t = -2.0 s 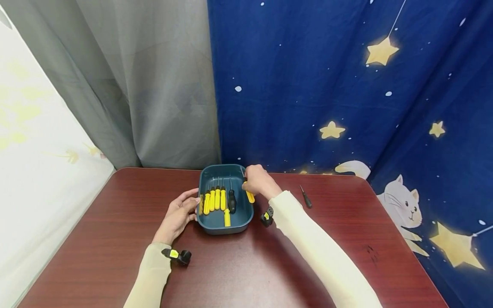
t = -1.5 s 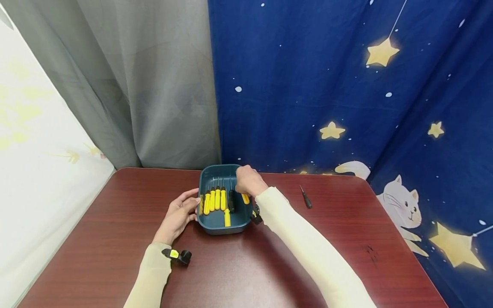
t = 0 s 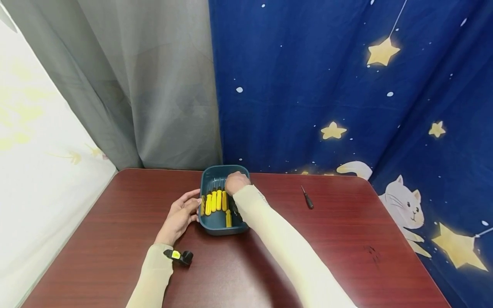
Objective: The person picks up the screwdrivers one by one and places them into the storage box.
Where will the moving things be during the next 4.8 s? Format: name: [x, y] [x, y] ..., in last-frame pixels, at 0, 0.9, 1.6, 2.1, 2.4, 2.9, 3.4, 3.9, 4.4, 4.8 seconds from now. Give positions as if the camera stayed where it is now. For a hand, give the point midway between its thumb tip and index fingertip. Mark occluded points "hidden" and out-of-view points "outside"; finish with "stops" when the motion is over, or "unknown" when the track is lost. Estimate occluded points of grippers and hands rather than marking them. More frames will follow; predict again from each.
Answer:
right hand: [227, 188] [228, 190] [229, 189] [230, 188] [231, 190] [234, 181] [249, 174] [271, 171] [285, 173] [295, 178]

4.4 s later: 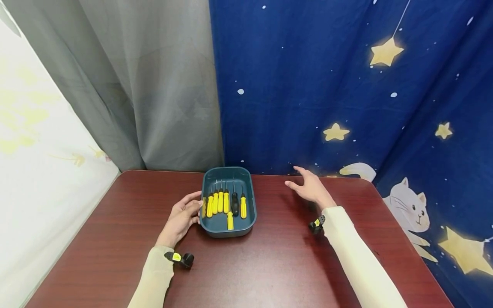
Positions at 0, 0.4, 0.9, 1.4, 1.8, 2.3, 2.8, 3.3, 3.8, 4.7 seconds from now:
small black-handled screwdriver: hidden hidden [308, 194] [307, 196] [307, 195] [305, 194] [299, 191] [296, 188] [286, 185] [271, 181]
right hand: [286, 175] [297, 179] [303, 193] [304, 200] [304, 199] [303, 196] [296, 194] [291, 189] [282, 185] [267, 180]

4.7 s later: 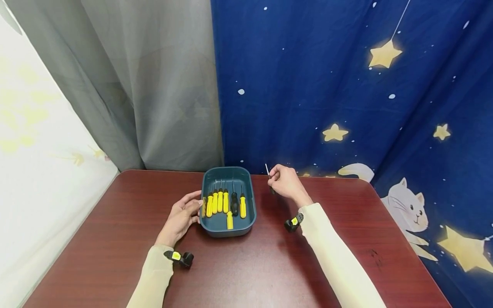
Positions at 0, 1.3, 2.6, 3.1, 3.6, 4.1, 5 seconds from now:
small black-handled screwdriver: [271, 181] [249, 177] hidden hidden hidden hidden hidden
right hand: [266, 180] [244, 179] [230, 181] [228, 183] stops

